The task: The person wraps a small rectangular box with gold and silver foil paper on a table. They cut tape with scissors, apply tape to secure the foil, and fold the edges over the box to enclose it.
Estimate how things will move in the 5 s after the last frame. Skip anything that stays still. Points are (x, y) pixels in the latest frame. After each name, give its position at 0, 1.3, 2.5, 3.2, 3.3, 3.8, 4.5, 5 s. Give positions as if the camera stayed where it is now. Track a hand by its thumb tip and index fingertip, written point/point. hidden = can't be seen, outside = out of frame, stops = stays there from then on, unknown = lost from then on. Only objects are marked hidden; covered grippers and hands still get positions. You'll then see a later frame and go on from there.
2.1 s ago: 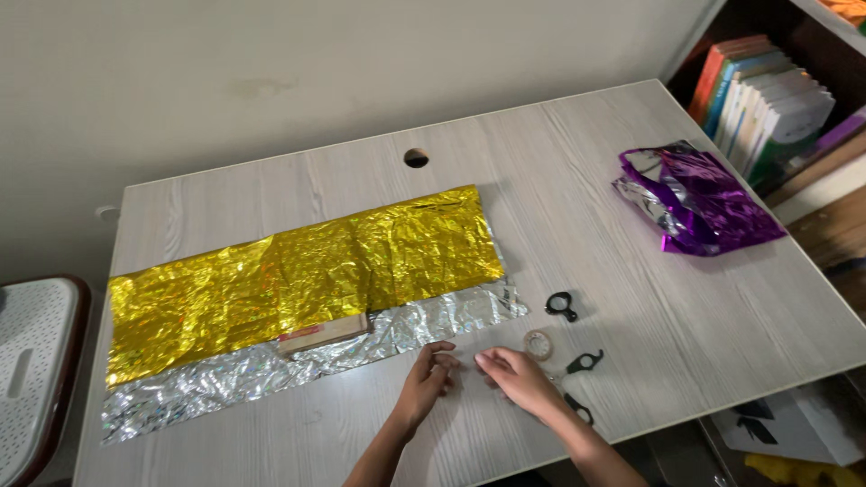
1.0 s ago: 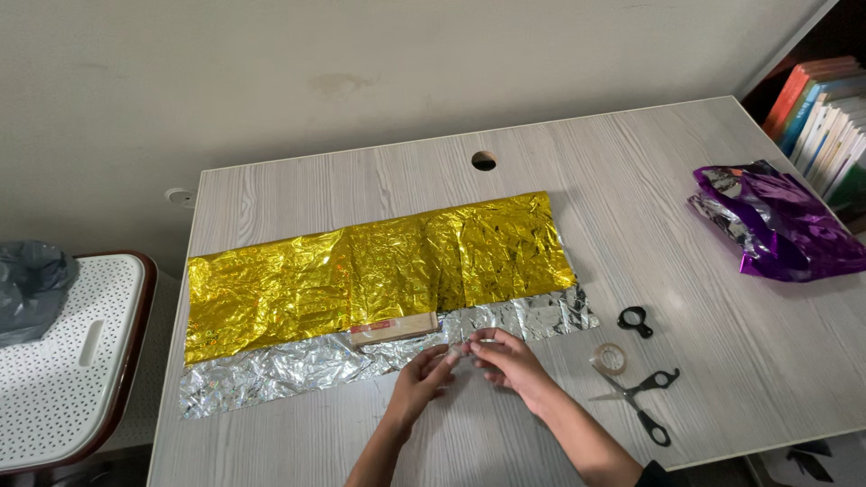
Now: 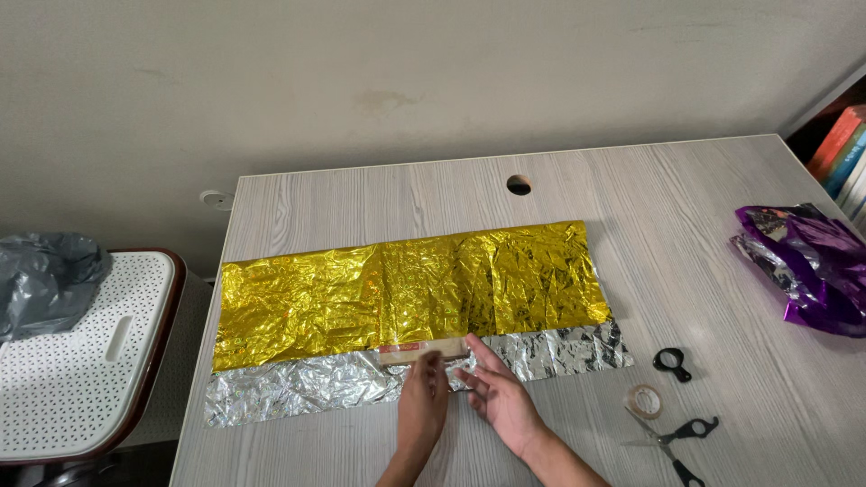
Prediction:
piece of clear tape: (451, 360) (464, 326) hidden hidden hidden hidden hidden hidden
left hand: (441, 369)/(436, 358) (454, 365)/(429, 328) (412, 360)/(385, 328) (442, 390)/(437, 371) (442, 390)/(437, 371) (446, 388)/(440, 375) (433, 385)/(433, 351) (448, 381)/(414, 342)
right hand: (479, 371)/(474, 338) (465, 326)/(462, 324) (454, 356)/(462, 310) (439, 356)/(446, 296) (439, 358)/(446, 290) (436, 362)/(459, 288) (441, 355)/(474, 277) (435, 358)/(464, 282)

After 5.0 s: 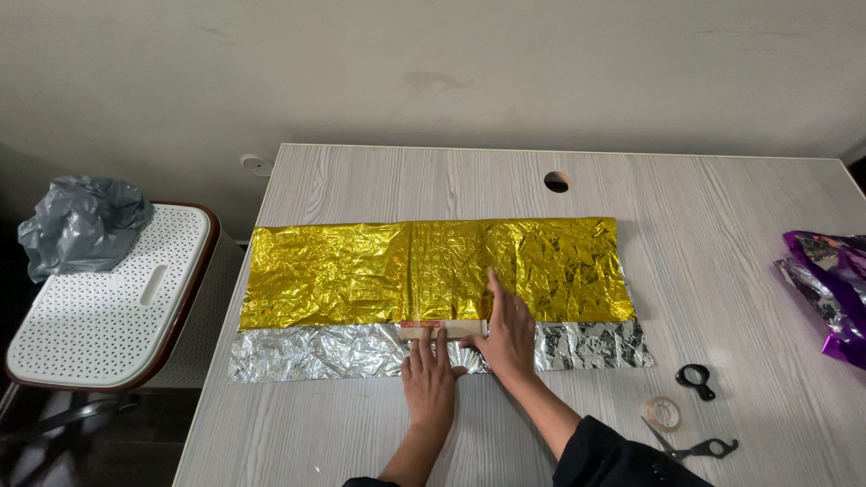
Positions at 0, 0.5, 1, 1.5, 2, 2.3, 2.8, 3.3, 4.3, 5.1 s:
left hand: (466, 370)/(437, 326) (464, 370)/(441, 327) (465, 368)/(438, 336) (467, 368)/(432, 335) (467, 368)/(431, 331) (466, 366)/(429, 329) (468, 367)/(424, 318) (467, 365)/(426, 324) (467, 364)/(429, 326) (468, 362)/(420, 319)
right hand: (456, 345)/(496, 273) (465, 334)/(454, 293) (472, 328)/(450, 296) (471, 331)/(442, 299) (462, 332)/(444, 305) (462, 338)/(466, 304) (472, 320)/(490, 285) (464, 312)/(444, 290) (447, 315)/(442, 300) (441, 319)/(436, 300)

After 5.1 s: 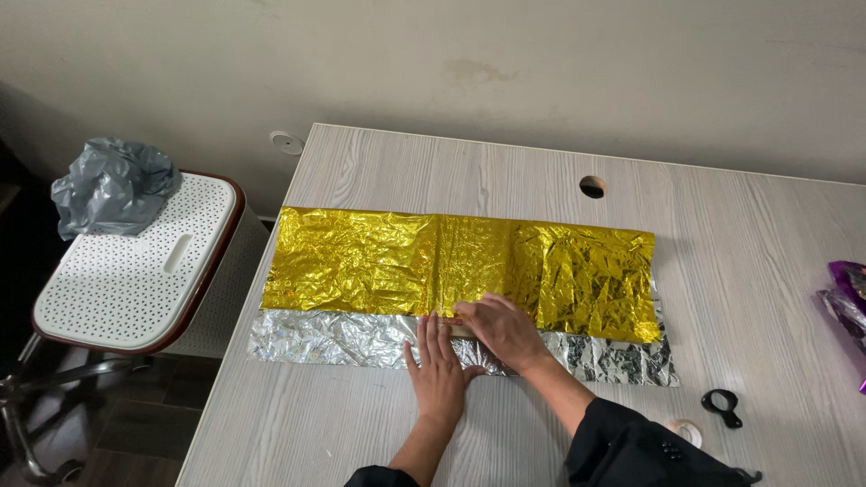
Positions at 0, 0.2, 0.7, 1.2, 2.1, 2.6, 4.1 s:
left hand: (486, 371)/(440, 322) (486, 372)/(440, 319) (484, 374)/(448, 316) (474, 373)/(454, 350) (481, 394)/(463, 358) stops
right hand: (463, 325)/(461, 305) (467, 327)/(467, 306) (467, 330)/(472, 309) (465, 330)/(470, 308) (468, 331)/(473, 311) (468, 331)/(478, 316) (484, 333)/(464, 298)

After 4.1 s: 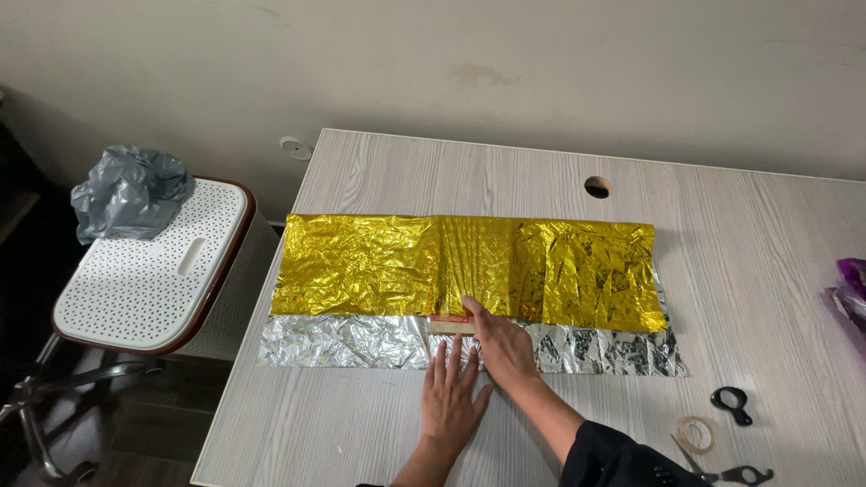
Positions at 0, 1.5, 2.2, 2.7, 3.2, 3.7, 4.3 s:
piece of clear tape: hidden hidden hidden hidden (496, 342) (502, 325) (523, 301)
left hand: (489, 386)/(471, 348) (489, 372)/(493, 341) (494, 372)/(503, 317) (502, 372)/(485, 313) (493, 348)/(480, 328) (497, 329)/(500, 333) (531, 364)/(511, 318)
right hand: (490, 328)/(470, 294) (535, 320)/(533, 288) (533, 336)/(531, 298) (534, 324)/(547, 289) (529, 337)/(512, 317) (506, 311)/(509, 313) (529, 291)/(526, 288)

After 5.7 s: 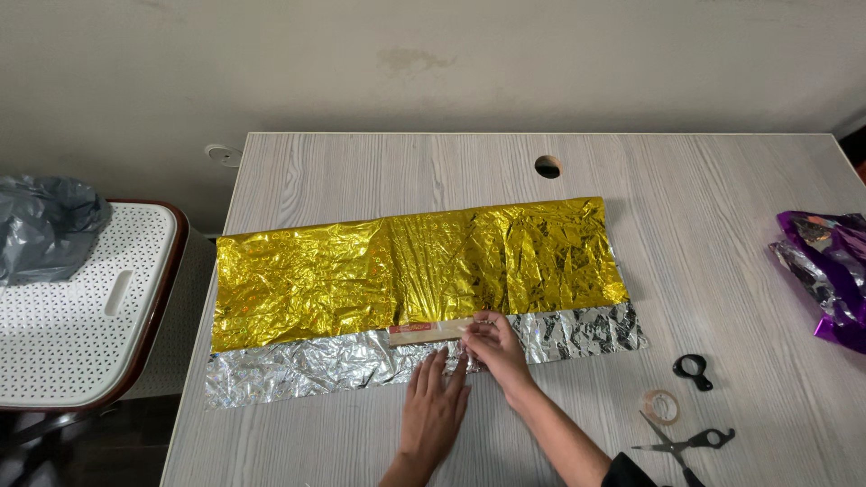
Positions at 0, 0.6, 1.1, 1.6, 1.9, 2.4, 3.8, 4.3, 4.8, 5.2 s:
gold and silver foil sheet: (428, 287) (428, 287) (428, 287) (428, 287) (428, 287) (428, 287) (428, 287) (428, 287) (433, 292) (462, 293)
small cardboard box: (432, 331) (432, 331) (432, 331) (432, 331) (432, 331) (432, 331) (432, 331) (432, 331) (438, 335) (492, 329)
left hand: (466, 388)/(460, 355) (471, 389)/(462, 355) (472, 387)/(462, 353) (472, 388)/(463, 354) (472, 387)/(463, 353) (471, 388)/(462, 354) (468, 390)/(460, 354) (468, 388)/(460, 351) (451, 390)/(438, 352) (424, 386)/(423, 350)
right hand: (465, 337)/(473, 321) (466, 335)/(469, 321) (474, 332)/(482, 319) (464, 318)/(484, 315) (463, 318)/(485, 315) (461, 323)/(487, 317) (471, 345)/(459, 299) (481, 357)/(459, 311) (497, 360)/(469, 323) (562, 339)/(525, 304)

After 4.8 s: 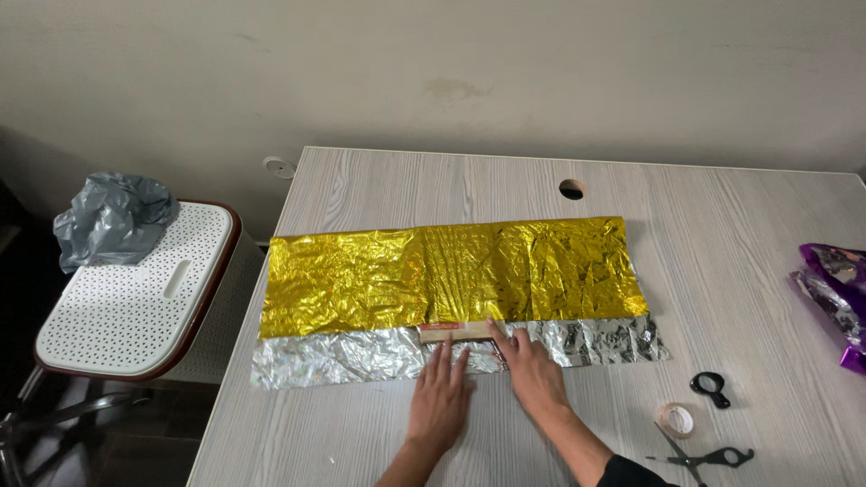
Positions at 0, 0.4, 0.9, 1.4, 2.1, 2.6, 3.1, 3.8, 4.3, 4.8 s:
gold and silver foil sheet: (460, 292) (487, 295) (487, 298) (485, 297) (479, 307) (478, 303) (481, 302) (486, 298) (490, 297) (480, 294)
small cardboard box: (463, 331) (515, 328) (523, 321) (512, 329) (499, 341) (497, 339) stops
left hand: (473, 381)/(463, 345) (449, 375)/(449, 340) (440, 373)/(437, 344) (467, 388)/(463, 352) (435, 390)/(432, 351) (521, 426)/(506, 375) (473, 407)/(485, 390) (342, 366)/(308, 368) (326, 348)/(268, 335) (357, 376)/(347, 369)
right hand: (519, 358)/(493, 320) (582, 343)/(547, 307) (489, 361)/(503, 321) (491, 368)/(496, 331) (507, 352)/(511, 320) (497, 349)/(511, 306) (494, 359)/(479, 335) (400, 410)/(400, 375) (419, 400)/(421, 368) (450, 403)/(445, 371)

